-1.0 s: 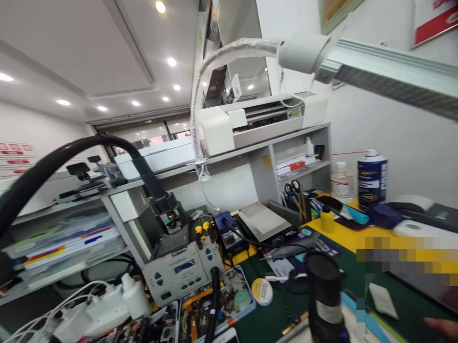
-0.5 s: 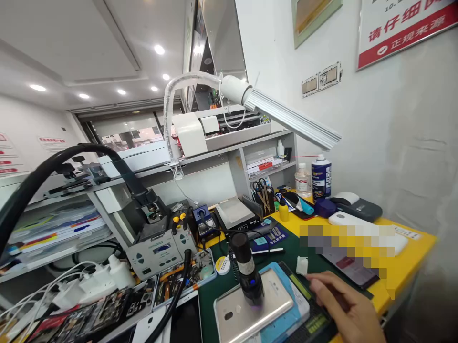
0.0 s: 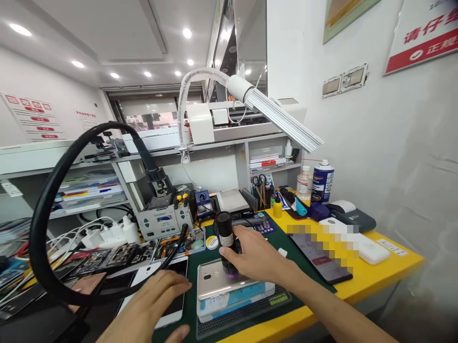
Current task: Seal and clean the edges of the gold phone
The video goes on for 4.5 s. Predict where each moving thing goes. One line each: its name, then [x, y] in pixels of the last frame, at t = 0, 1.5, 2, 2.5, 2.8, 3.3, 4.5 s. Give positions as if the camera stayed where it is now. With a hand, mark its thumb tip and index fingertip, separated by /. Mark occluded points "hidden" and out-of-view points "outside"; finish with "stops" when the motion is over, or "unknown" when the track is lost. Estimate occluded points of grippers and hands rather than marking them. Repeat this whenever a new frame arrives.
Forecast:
black UV flashlight: [228, 244] [260, 205] [246, 225] [241, 226] [239, 227] [240, 224] [240, 223]
right hand: [224, 248]/[229, 246] [249, 206]/[252, 208] [229, 231]/[234, 231] [228, 230]/[233, 227] [229, 228]/[232, 224] [231, 223]/[234, 221] [230, 223]/[234, 222]

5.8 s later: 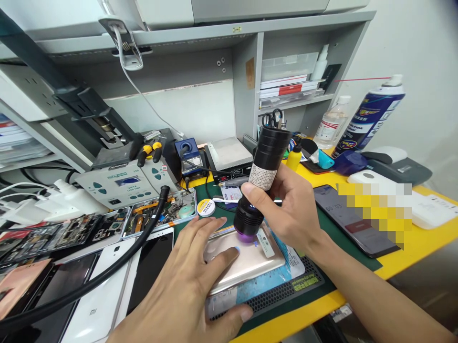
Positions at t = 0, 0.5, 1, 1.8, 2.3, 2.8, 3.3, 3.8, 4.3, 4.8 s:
black UV flashlight: [261, 181] [268, 177] [267, 177] [267, 179] [264, 181] [247, 192] [239, 199] [230, 222] [232, 228] [235, 229]
left hand: [235, 304]/[238, 259] [218, 279]/[226, 247] [228, 284]/[241, 255] [205, 248]/[212, 245] [198, 243]/[198, 250] [201, 238]/[204, 243] [194, 234]/[193, 235] unknown
right hand: [245, 186]/[252, 186] [252, 178]/[259, 180] [250, 178]/[254, 175] [252, 176]/[257, 178] [250, 181]/[255, 184] [230, 196]/[237, 193] [222, 208]/[228, 200] [220, 239]/[247, 224] [240, 238]/[250, 220] [297, 155]/[306, 175]

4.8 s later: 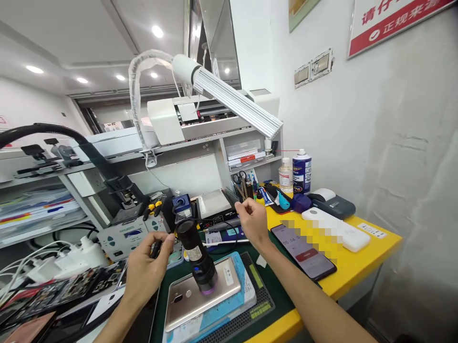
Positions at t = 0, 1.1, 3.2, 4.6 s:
left hand: [172, 238]/[170, 244] [155, 239]/[159, 245] unknown
right hand: [236, 204]/[244, 215] [236, 235]/[239, 237] [243, 236]/[239, 232] [242, 232]/[241, 231]

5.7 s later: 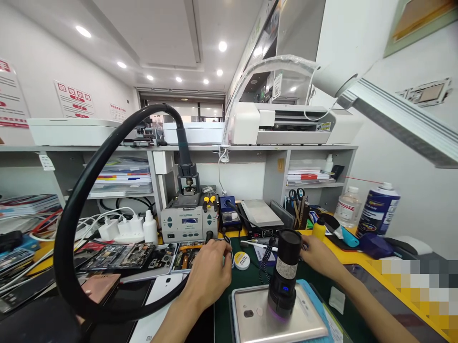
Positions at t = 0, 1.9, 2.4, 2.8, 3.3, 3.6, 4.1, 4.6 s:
right hand: [297, 246]/[293, 241] [291, 249]/[293, 245] [290, 247]/[290, 242] [290, 246]/[290, 240] [303, 270]/[300, 263] [302, 259]/[298, 258] [298, 255]/[298, 255] [298, 253]/[298, 254]

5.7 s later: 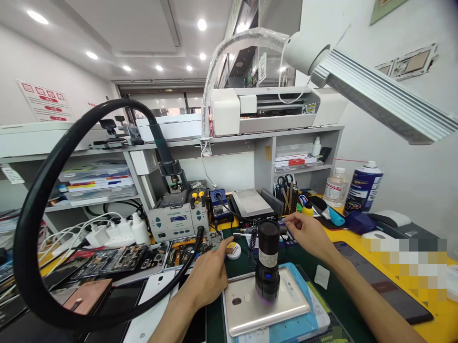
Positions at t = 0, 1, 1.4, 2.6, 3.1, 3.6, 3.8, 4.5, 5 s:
black UV flashlight: [268, 260] [297, 226] [285, 232] [310, 214] [311, 214] [306, 216] [301, 221] [283, 246] [267, 259]
left hand: [218, 266]/[234, 238] [234, 256]/[236, 253] [245, 269]/[247, 275] unknown
right hand: [288, 224]/[285, 225] [282, 225]/[280, 229] [276, 222]/[275, 232] [288, 219]/[293, 220] [287, 218]/[292, 217] [284, 221]/[287, 222] [284, 227]/[286, 225] [268, 255]/[268, 249] [264, 275]/[266, 262]

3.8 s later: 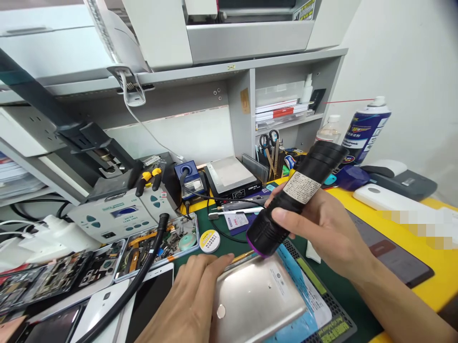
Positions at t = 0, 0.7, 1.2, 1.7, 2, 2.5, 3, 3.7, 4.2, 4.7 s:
black UV flashlight: [296, 195] [270, 236] [247, 257] [244, 260] [244, 264] stops
left hand: [218, 284]/[231, 264] [219, 282]/[230, 259] [222, 311]/[234, 262] outside/[228, 283] [220, 303]/[225, 285] [211, 261]/[207, 272] [182, 240]/[182, 268] [187, 246]/[188, 245] [185, 245]/[182, 252] [194, 252]/[190, 252]
right hand: [271, 210]/[273, 204] [247, 262]/[246, 249] [241, 291]/[242, 274] [250, 288]/[241, 257] [271, 251]/[253, 241] [267, 207]/[269, 215] [271, 195]/[278, 212] [301, 179]/[306, 180] [297, 173]/[295, 177] [285, 200]/[289, 198]

